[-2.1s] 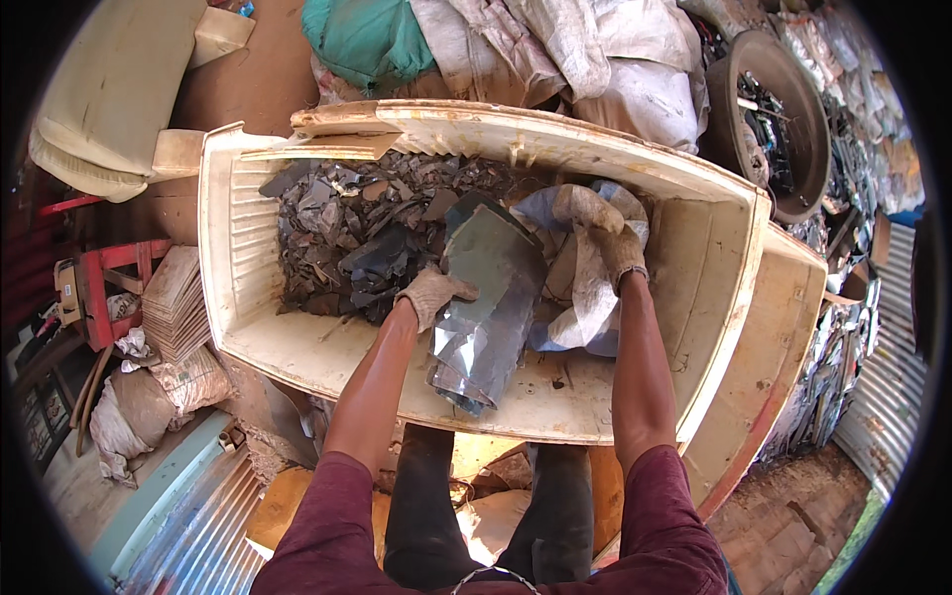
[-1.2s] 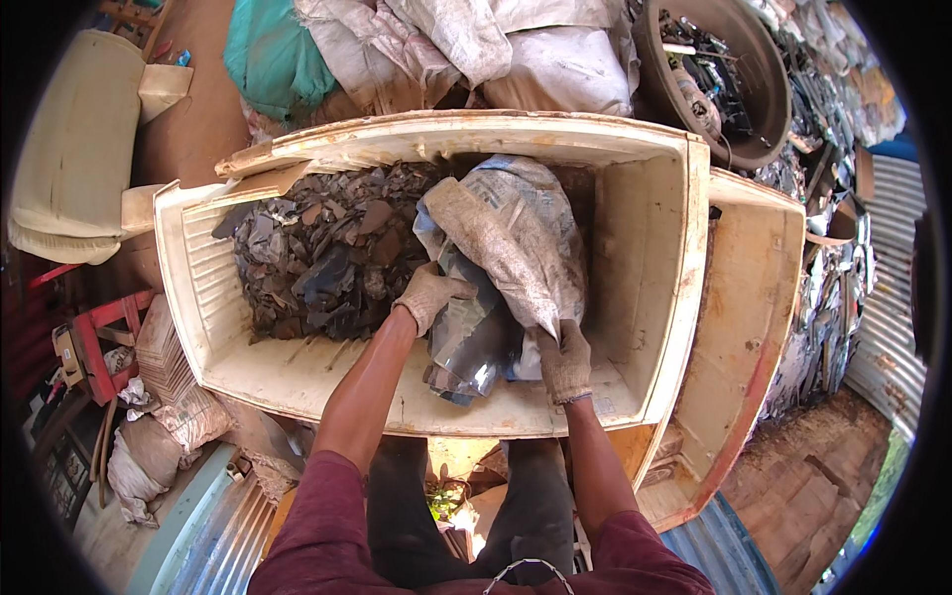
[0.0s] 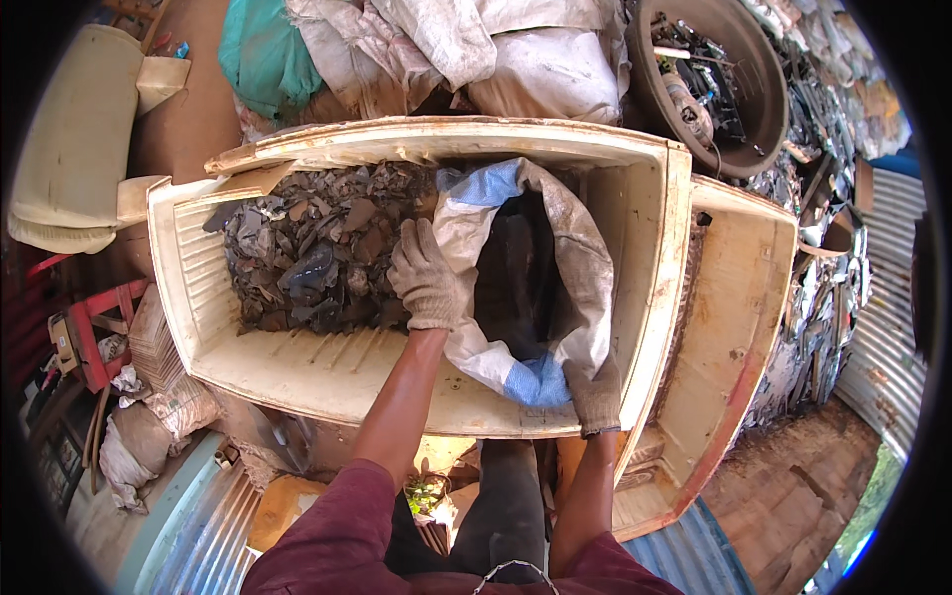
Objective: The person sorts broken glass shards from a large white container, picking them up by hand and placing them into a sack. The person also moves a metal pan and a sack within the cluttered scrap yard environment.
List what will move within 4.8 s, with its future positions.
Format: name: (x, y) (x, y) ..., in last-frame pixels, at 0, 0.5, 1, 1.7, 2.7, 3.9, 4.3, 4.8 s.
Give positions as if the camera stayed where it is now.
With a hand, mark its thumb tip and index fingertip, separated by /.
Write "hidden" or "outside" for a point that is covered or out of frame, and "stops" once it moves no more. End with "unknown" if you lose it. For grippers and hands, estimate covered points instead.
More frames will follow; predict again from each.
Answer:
white and blue woven sack: (527, 286) (474, 285) (444, 276) (472, 253) (449, 236) (446, 249) (469, 266) (493, 271)
bluish broken glass shard: (309, 274) (309, 274) (309, 274) (309, 274) (309, 274) (314, 269) (323, 266) (323, 304)
left hand: (462, 267)/(418, 221) (365, 316)/(362, 315) (403, 261)/(376, 238) (451, 320)/(417, 316) (376, 327)/(329, 286) (307, 280)/(291, 261) (315, 288)/(302, 272) (307, 339)/(292, 310)
right hand: (569, 361)/(581, 345) (586, 347)/(591, 337) (541, 316)/(552, 307) (515, 255)/(529, 228) (540, 330)/(566, 304) (447, 327)/(445, 282) (462, 368)/(451, 348) (467, 369)/(467, 351)

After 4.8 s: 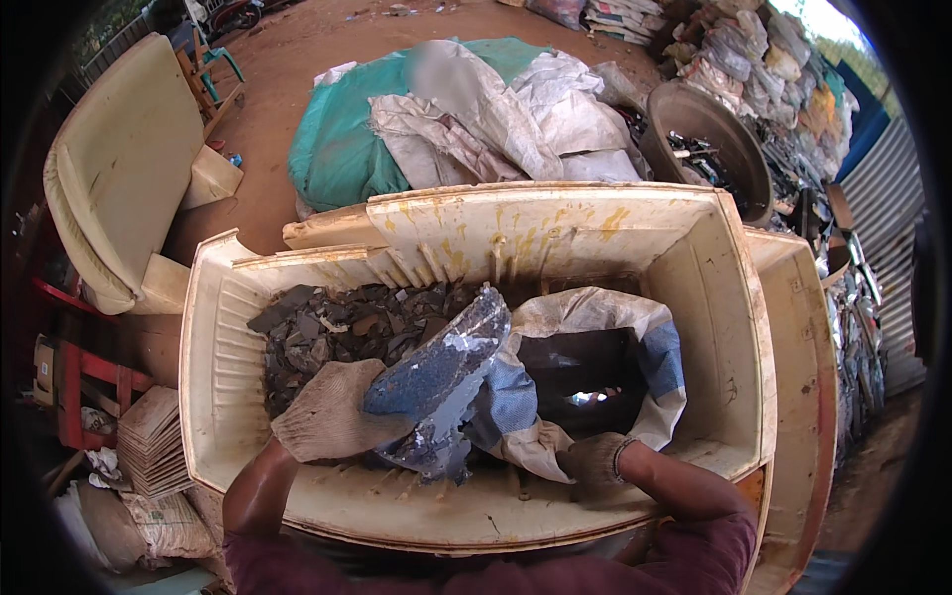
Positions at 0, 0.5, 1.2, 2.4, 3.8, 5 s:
white and blue woven sack: (583, 379) (577, 382) (575, 370) (568, 333) stops
bluish broken glass shard: (439, 379) (574, 405) hidden hidden hidden hidden
left hand: (412, 424)/(388, 393) (531, 410)/(542, 384) (517, 369)/(503, 335) (311, 394)/(292, 374) (211, 378)/(180, 377) (215, 376)/(185, 384)
right hand: (577, 484)/(570, 468) (597, 472)/(588, 436) (646, 363)/(664, 334) (402, 354)/(426, 341) (427, 329)/(419, 289) (385, 378)/(374, 345)

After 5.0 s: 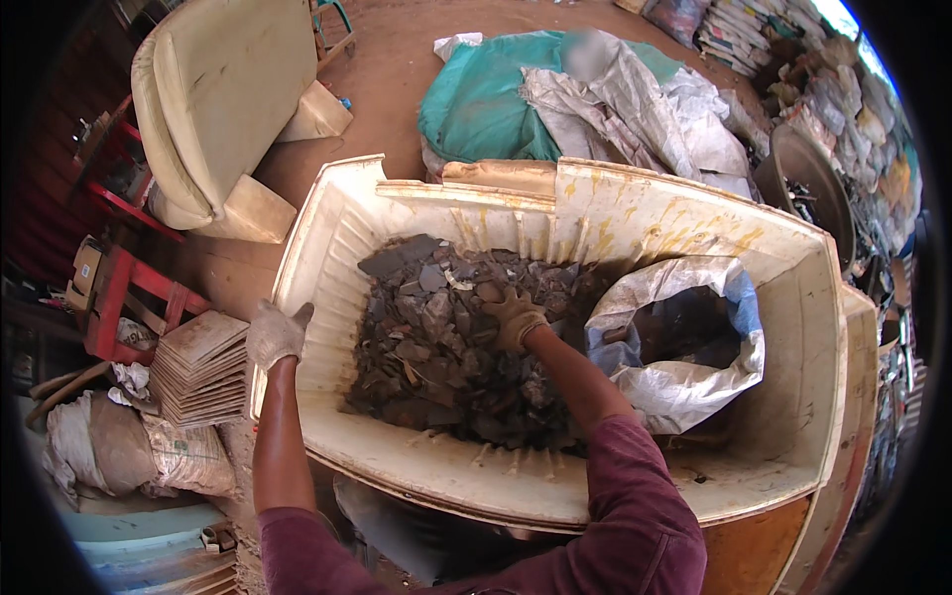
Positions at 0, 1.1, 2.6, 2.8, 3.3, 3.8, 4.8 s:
left hand: (309, 310)/(267, 312) (301, 310)/(264, 305) (314, 309)/(271, 311) (315, 313)/(276, 315) (313, 308)/(273, 314) (309, 308)/(268, 312) (333, 315)/(288, 278)
right hand: (497, 348)/(490, 312) (538, 374)/(528, 338) (469, 338)/(479, 306) (423, 292)/(445, 255) (440, 339)/(427, 301) (460, 337)/(451, 312) (421, 342)/(440, 322)

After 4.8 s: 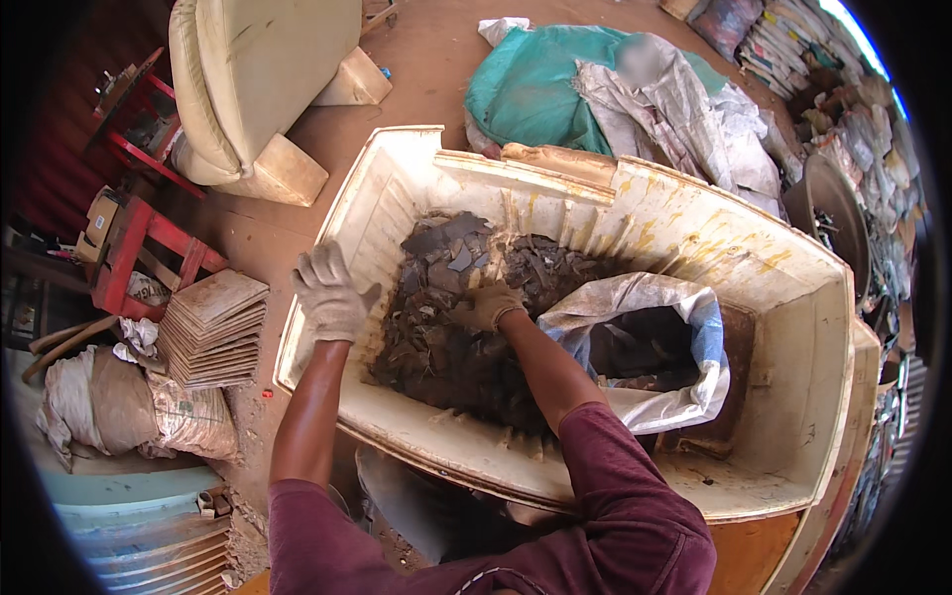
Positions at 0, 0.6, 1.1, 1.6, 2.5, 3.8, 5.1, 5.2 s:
white and blue woven sack: (640, 353) (640, 353) (640, 353) (640, 353) (640, 358) (674, 345) (661, 340) (661, 340)
left hand: (368, 283)/(326, 241) (450, 374)/(441, 326) (489, 361)/(475, 345) (496, 286)/(483, 266) (587, 348)/(569, 326) (582, 288)/(591, 249) (509, 380)/(500, 344) (508, 380)/(499, 345)
right hand: (453, 318)/(471, 300) (455, 333)/(470, 332) (488, 316)/(475, 334) (500, 259)/(480, 267) (612, 342)/(620, 318) (700, 355)/(732, 309) (532, 360)/(567, 338) (547, 346)/(578, 325)

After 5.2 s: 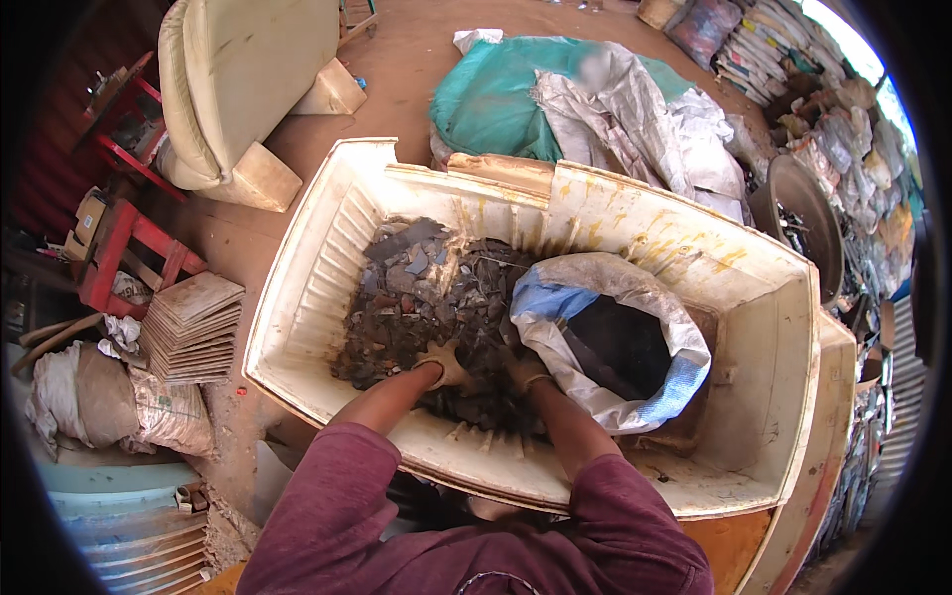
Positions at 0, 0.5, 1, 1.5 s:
left hand: (465, 378)/(457, 346) (409, 299)/(358, 280) (420, 314)/(409, 312) (399, 281)/(390, 279)
right hand: (502, 345)/(534, 327) (440, 280)/(456, 267) (375, 247)/(389, 232) (385, 269)/(399, 264)

